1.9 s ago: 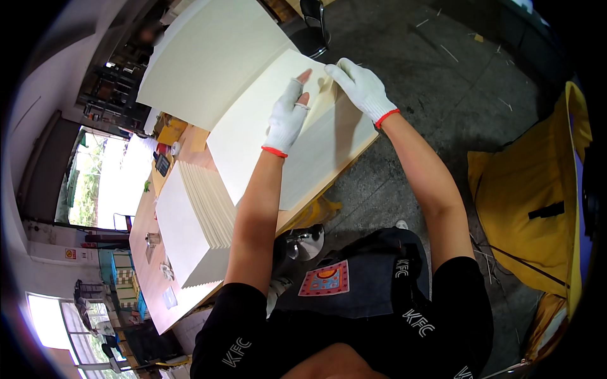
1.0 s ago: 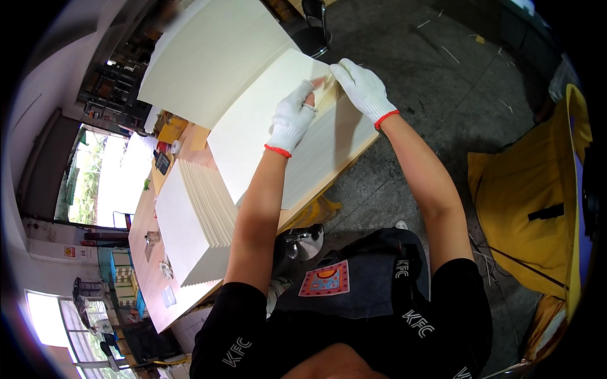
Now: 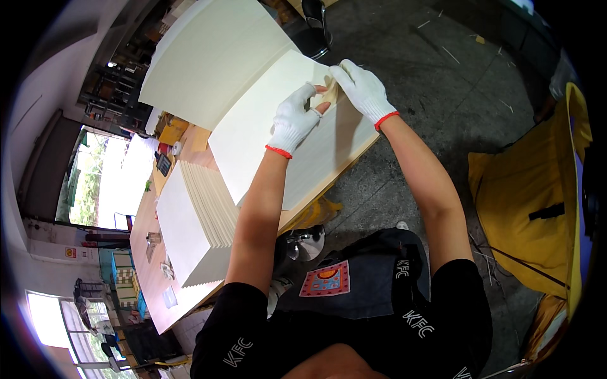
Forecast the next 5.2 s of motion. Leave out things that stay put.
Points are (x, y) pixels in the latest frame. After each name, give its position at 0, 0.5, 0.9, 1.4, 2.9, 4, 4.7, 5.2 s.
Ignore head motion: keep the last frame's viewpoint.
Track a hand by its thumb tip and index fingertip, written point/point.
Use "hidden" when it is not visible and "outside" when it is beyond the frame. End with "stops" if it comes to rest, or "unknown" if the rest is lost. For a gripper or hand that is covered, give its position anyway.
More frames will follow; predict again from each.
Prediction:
batch of white paper sheets: (262, 122) (263, 122) (264, 121) (265, 122) (265, 122) (263, 122) (258, 123) (154, 156)
left hand: (328, 106)/(323, 93) (318, 97)/(322, 86) (324, 104)/(322, 92) (328, 107)/(323, 93) (325, 105)/(323, 90) (318, 101)/(322, 90) (309, 111)/(308, 91) (149, 165)/(143, 154)
right hand: (333, 69)/(344, 79) (334, 70)/(344, 78) (333, 70)/(343, 78) (333, 71)/(343, 78) (338, 68)/(344, 77) (334, 71)/(344, 80) (354, 59)/(362, 62) (249, 203)/(240, 167)

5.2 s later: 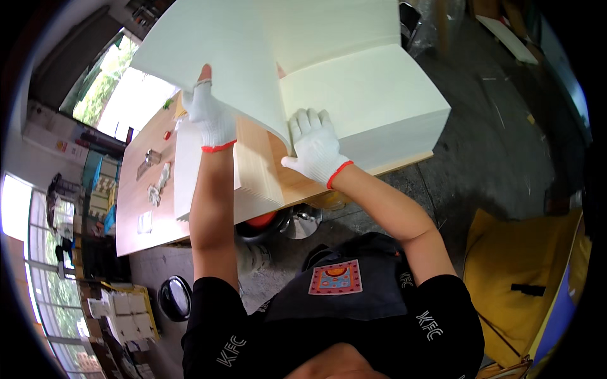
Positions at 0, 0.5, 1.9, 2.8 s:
batch of white paper sheets: (218, 62) (171, 90) (201, 157) (205, 159)
left hand: (209, 68)/(205, 54) (163, 94)/(161, 81) (197, 213)/(190, 198) (194, 214)/(187, 208)
right hand: (290, 157)/(298, 118) (266, 131)/(256, 87) (248, 179)/(252, 157) (262, 180)/(257, 167)

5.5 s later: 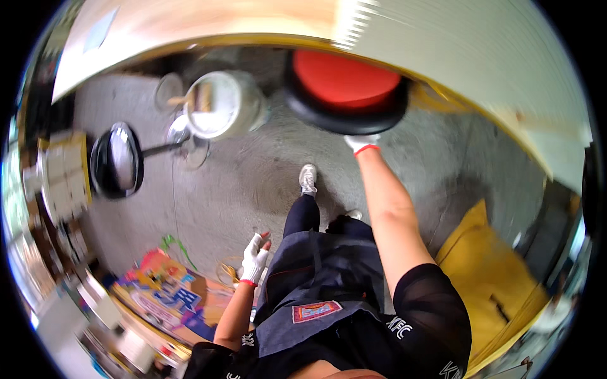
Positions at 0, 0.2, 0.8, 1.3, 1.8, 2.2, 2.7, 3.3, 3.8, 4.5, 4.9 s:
red and black stool: (345, 87) (339, 122) (388, 210) (391, 202) (411, 233) hidden hidden hidden hidden hidden hidden
left hand: (269, 243)/(266, 233) (276, 187)/(276, 181) (361, 248)/(355, 238) (340, 185)/(345, 173) (291, 118)/(291, 111) (301, 160)/(295, 148) (377, 261)/(367, 256) (381, 267)/(369, 256) (348, 205)/(340, 189) (420, 186)/(423, 170) (438, 199)/(445, 183)
right hand: (342, 117)/(352, 102) (378, 150)/(370, 143) (415, 254)/(408, 246) (383, 271)/(377, 255) (404, 274)/(400, 285) (430, 235)/(435, 234) (479, 181)/(478, 174) (456, 167)/(451, 160) (507, 169)/(507, 160) (457, 166)/(447, 159) (452, 155)/(443, 151)

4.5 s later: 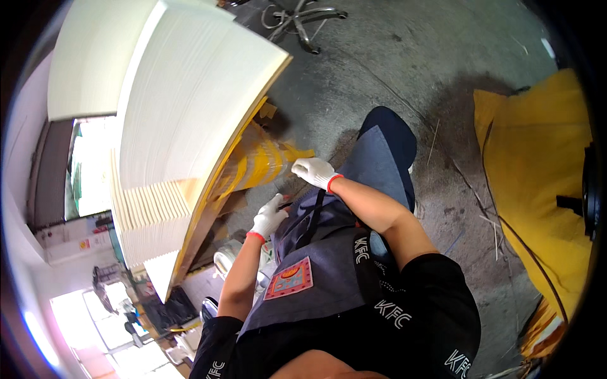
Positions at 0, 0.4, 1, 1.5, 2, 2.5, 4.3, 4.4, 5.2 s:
batch of white paper sheets: (140, 94) (140, 94) (140, 94) (140, 94) (140, 94) (146, 68) (133, 88) stops
left hand: (287, 212)/(286, 198) (292, 209)/(292, 192) (312, 202)/(311, 187) (173, 377)/outside outside (150, 64)/(156, 49) (157, 45)/(160, 25) stops
right hand: (293, 169)/(295, 169) (314, 151)/(312, 156) (343, 131)/(336, 130) (352, 136)/(340, 136) (303, 7)/(290, 4) (182, 10)/outside outside stops

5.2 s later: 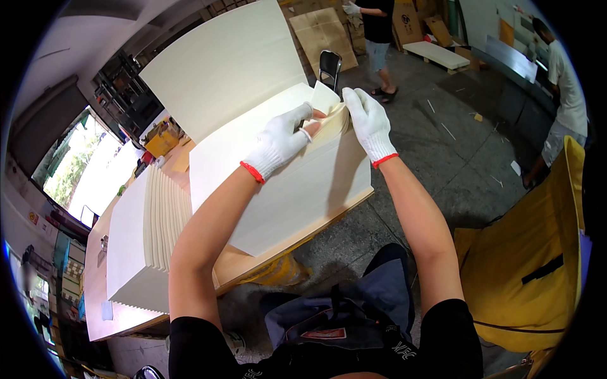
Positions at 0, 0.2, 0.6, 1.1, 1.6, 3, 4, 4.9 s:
left hand: (314, 133)/(319, 117) (318, 136)/(316, 121) (315, 124)/(318, 111) (319, 135)/(318, 123) (320, 135)/(318, 125) (327, 130)/(326, 121) (323, 122)/(324, 112) (321, 123)/(324, 118)

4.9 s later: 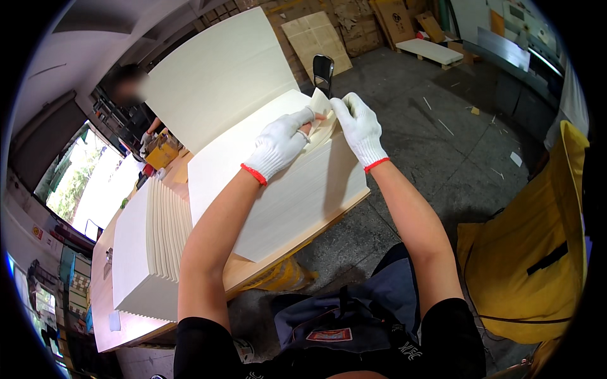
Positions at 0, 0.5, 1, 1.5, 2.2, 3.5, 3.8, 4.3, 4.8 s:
batch of white paper sheets: (252, 145) (253, 144) (234, 145) (135, 163) (92, 178) (125, 262) stops
left hand: (313, 127)/(316, 122) (321, 137)/(316, 124) (286, 133)/(281, 123) (101, 152)/(101, 150) (67, 178)/(73, 171) (124, 301)/(118, 288) (126, 300)/(119, 285) (124, 298)/(120, 294) (124, 297)/(121, 296)
right hand: (335, 100)/(343, 113) (335, 100)/(343, 112) (348, 98)/(349, 100) (206, 236)/(208, 199) (144, 202)/(112, 170) (146, 242)/(154, 227) (156, 262)/(152, 242) (158, 267)/(150, 252) (158, 265)/(150, 253)

